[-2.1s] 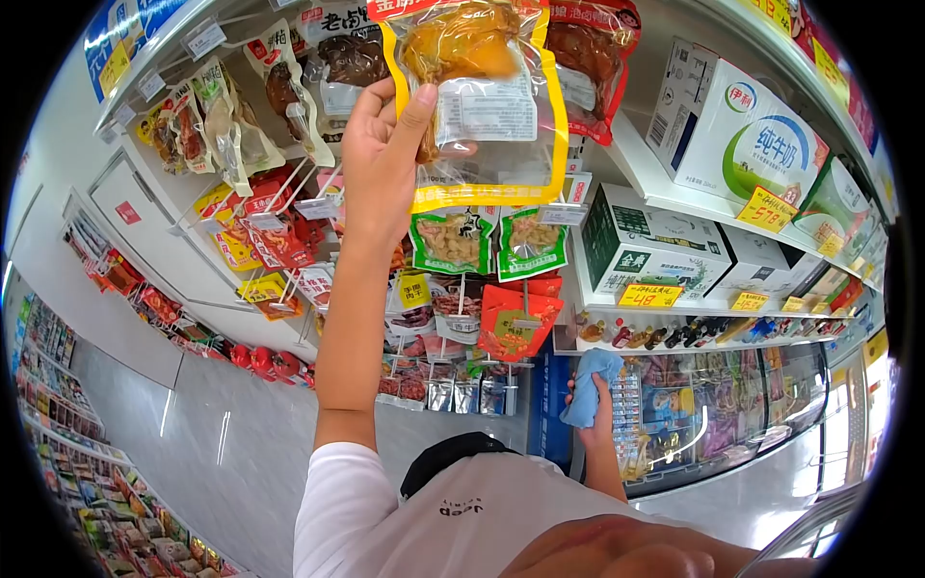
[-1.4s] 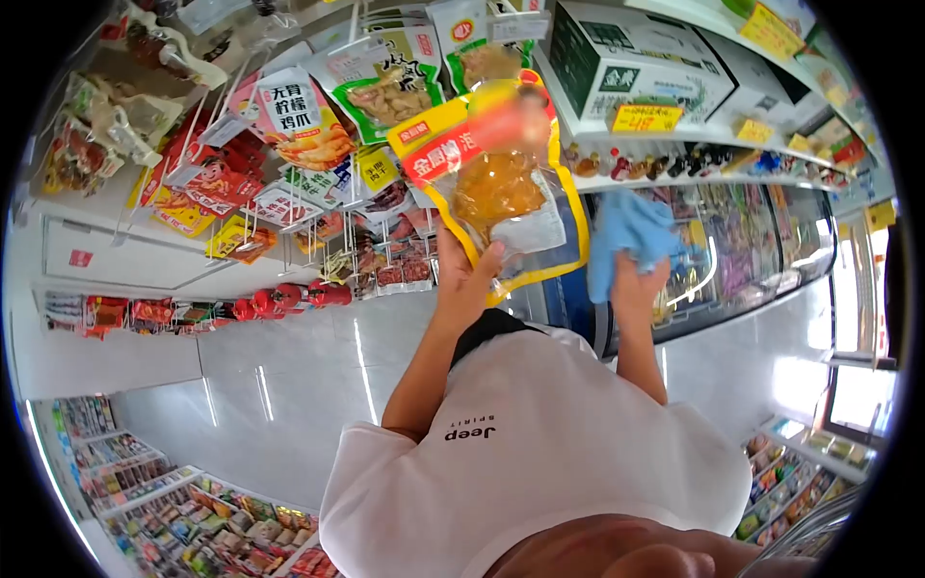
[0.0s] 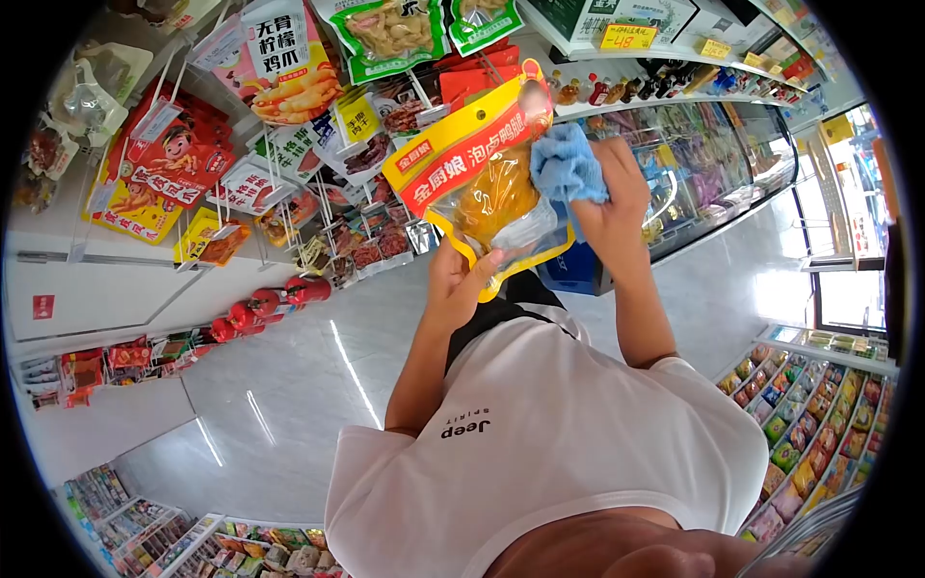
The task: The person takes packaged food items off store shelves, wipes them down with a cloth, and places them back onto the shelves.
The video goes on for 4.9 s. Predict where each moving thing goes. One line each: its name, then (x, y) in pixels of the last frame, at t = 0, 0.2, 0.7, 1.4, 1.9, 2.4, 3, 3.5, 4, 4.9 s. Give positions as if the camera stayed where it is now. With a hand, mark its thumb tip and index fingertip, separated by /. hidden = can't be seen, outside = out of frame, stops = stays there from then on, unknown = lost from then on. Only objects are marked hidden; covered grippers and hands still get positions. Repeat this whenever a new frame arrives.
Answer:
yellow-edged duck leg packet: (488, 188) (467, 187) (513, 207) (542, 205) (528, 162) (476, 141) (490, 144) (438, 159) (454, 160) (543, 167)
blue cloth: (567, 165) (532, 205) (563, 178) (519, 198) (527, 190) (504, 230) (522, 200) (549, 178) (532, 162) (586, 222)
left hand: (495, 251)/(482, 209) (480, 249)/(468, 210) (512, 270)/(510, 227) (529, 265)/(530, 222) (529, 237)/(526, 198) (440, 199)/(479, 157) (486, 206)/(478, 166) (435, 209)/(424, 168) (453, 227)/(436, 184) (539, 244)/(522, 187)
right hand: (562, 188)/(571, 145) (540, 219)/(542, 176) (572, 180)/(585, 141) (548, 198)/(543, 150) (534, 209)/(539, 166) (509, 244)/(510, 213) (527, 210)/(535, 178) (555, 194)/(564, 164) (537, 174)/(549, 141) (566, 216)/(562, 177)

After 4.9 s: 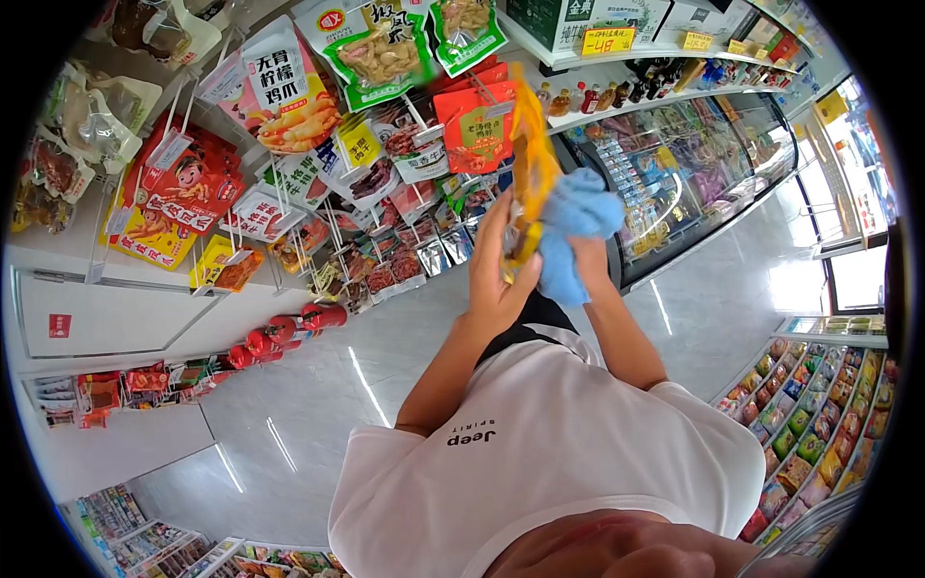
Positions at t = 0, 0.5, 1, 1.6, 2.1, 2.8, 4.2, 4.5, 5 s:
yellow-edged duck leg packet: (529, 173) (520, 248) (518, 236) (513, 234) (521, 239) (493, 191) (475, 204) (466, 200) (466, 195)
blue cloth: (578, 224) (594, 265) (566, 197) (552, 194) (504, 196) (476, 254) (547, 181) (570, 229) (560, 256)
left hand: (531, 247)/(510, 194) (489, 241)/(485, 220) (490, 244)/(498, 211) (482, 242)/(499, 204) (494, 231)/(516, 203) (424, 197)/(453, 175) (433, 214)/(462, 176) (411, 204)/(445, 172) (419, 198)/(445, 169)
right hand: (558, 219)/(550, 183) (565, 223)/(541, 213) (571, 221)/(581, 185) (565, 209)/(571, 173) (527, 203)/(520, 154) (489, 278)/(488, 244) (550, 201)/(559, 167) (572, 251)/(574, 228) (564, 272)/(570, 247)

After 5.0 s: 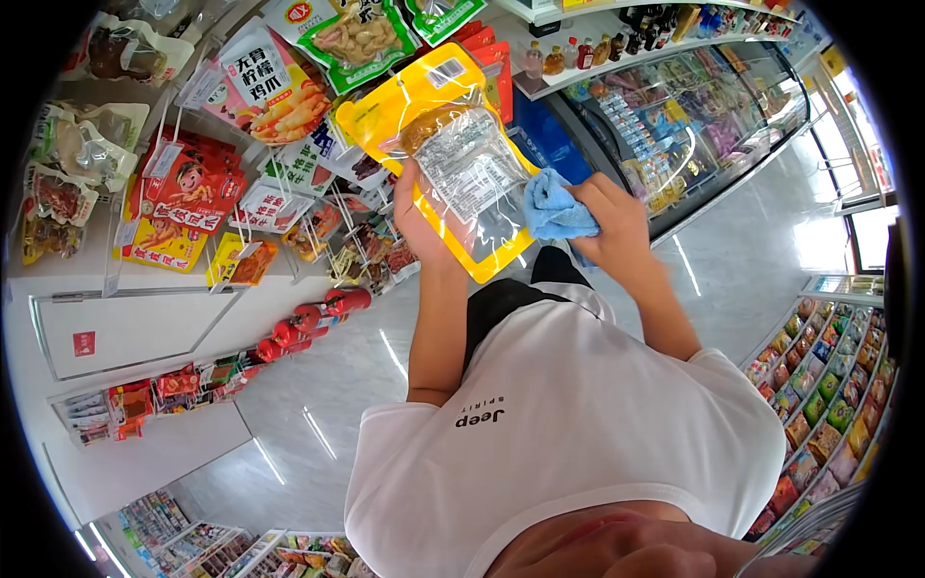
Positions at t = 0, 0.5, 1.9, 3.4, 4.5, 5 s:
yellow-edged duck leg packet: (452, 156) (463, 163) (379, 15) hidden outside outside
blue cloth: (556, 208) (587, 161) (620, 162) (649, 198) (595, 181) (582, 194)
left hand: (405, 165)/(428, 133) (431, 185)/(439, 147) (352, 28)/(282, 4) unknown
right hand: (563, 225)/(566, 197) (588, 176)/(597, 150) (622, 142)/(595, 129) (657, 181)/(634, 172) (594, 162)/(569, 161) (582, 179)/(559, 178)

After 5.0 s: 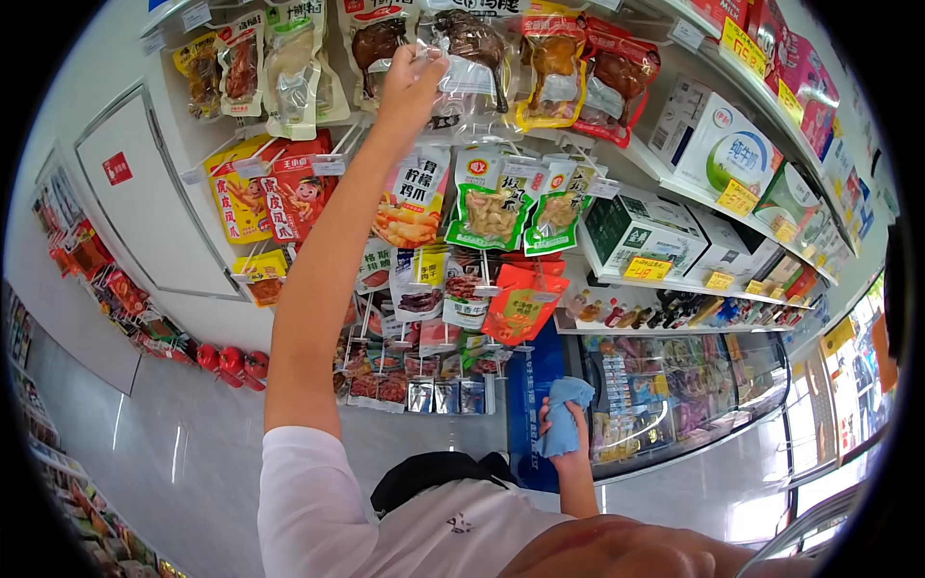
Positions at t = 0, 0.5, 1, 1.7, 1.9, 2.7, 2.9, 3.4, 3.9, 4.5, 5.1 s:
blue cloth: (564, 413) (567, 416) (582, 404) (553, 372) (564, 363) (563, 362) (599, 356) (562, 361) (527, 369) (538, 365) (511, 405)
clear duck leg packet with white top: (470, 65) (485, 58) (501, 292) (515, 337) (527, 344) (528, 391) (535, 391) (542, 415) (526, 351) (527, 339) (533, 321)
left hand: (445, 61)/(438, 57) (447, 48)/(441, 41) (467, 300)/(478, 284) (494, 356)/(502, 350) (505, 364)/(509, 358) (504, 399)/(499, 391) (511, 401)/(506, 392) (527, 412)/(525, 403) (498, 370)/(499, 364) (505, 364)/(501, 362) (493, 333)/(503, 339)
right hand: (570, 403)/(553, 396) (575, 405)/(557, 397) (589, 390)/(577, 386) (549, 385)/(563, 365) (558, 377)/(574, 355) (569, 378)/(583, 349) (593, 374)/(614, 349) (570, 377)/(581, 345) (529, 385)/(540, 357) (535, 378)/(548, 355) (514, 418)/(521, 397)

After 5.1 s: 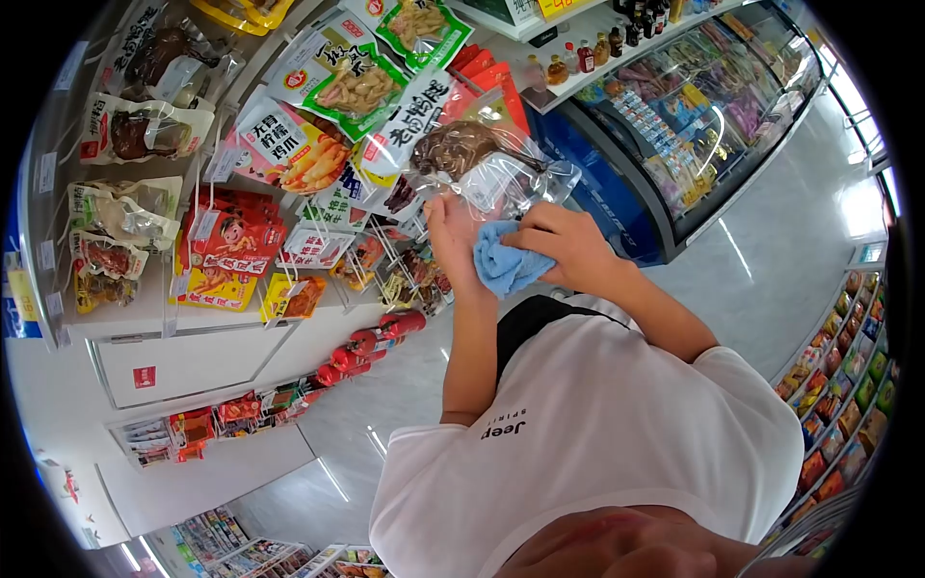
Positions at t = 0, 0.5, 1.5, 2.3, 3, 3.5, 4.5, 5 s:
blue cloth: (507, 257) (511, 196) (537, 198) (582, 171) (529, 177) (514, 150) (493, 236) (507, 248)
clear duck leg packet with white top: (462, 152) (451, 155) (483, 159) (482, 193) (466, 188) (474, 191) (516, 170) (514, 172)
left hand: (430, 202)/(446, 198) (441, 216)/(447, 215) (491, 238)/(490, 227) (460, 212)/(466, 184) (468, 224)/(448, 193) (498, 233)/(474, 196) (524, 237)/(523, 214) (434, 218)/(490, 175)
right hand: (523, 266)/(509, 243) (528, 203)/(517, 165) (529, 203)/(520, 165) (572, 170)/(564, 154) (538, 196)/(531, 158) (523, 170)/(516, 125) (516, 219)/(487, 186) (526, 253)/(504, 233)

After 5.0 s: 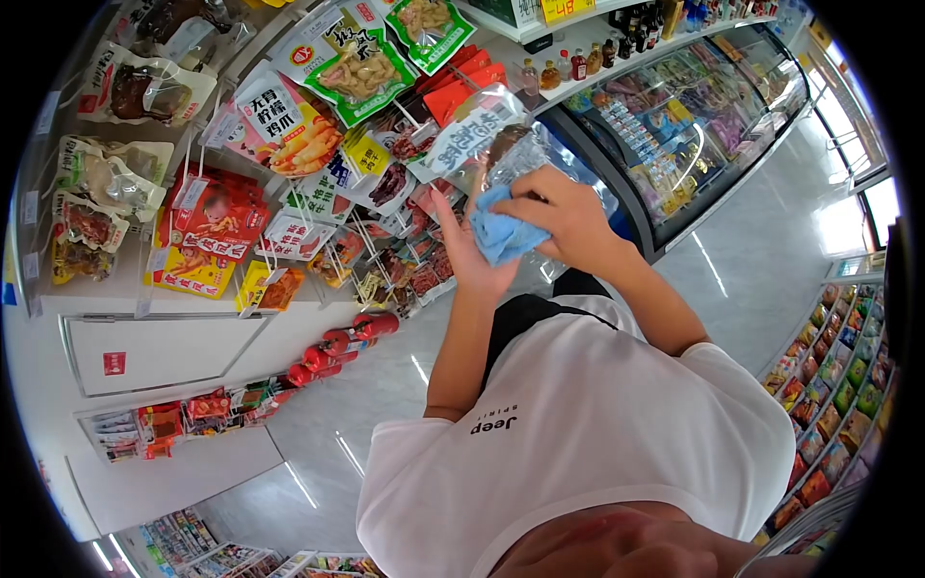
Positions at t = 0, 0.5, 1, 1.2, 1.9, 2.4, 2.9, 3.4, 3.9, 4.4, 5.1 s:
blue cloth: (504, 227) (525, 251) (518, 213) (531, 163) (553, 184) (575, 188) (548, 185) (605, 190) (613, 199) (620, 207) (608, 215)
clear duck leg packet with white top: (513, 156) (467, 164) (483, 162) (486, 170) (469, 165) (533, 173) (508, 217) (285, 90) (173, 25) (185, 16) (181, 32)
left hand: (432, 196)/(489, 159) (417, 192)/(431, 160) (452, 201)/(447, 165) (476, 212)/(473, 172) (441, 204)/(436, 166) (518, 231)/(511, 189) (497, 235)/(414, 186) (240, 101)/(171, 108) unknown
right hand: (522, 233)/(503, 211) (533, 252)/(520, 236) (531, 215)/(517, 184) (537, 170)/(533, 131) (560, 194)/(558, 161) (559, 178)/(543, 152) (539, 185)/(507, 186) (611, 162)/(579, 161) unknown

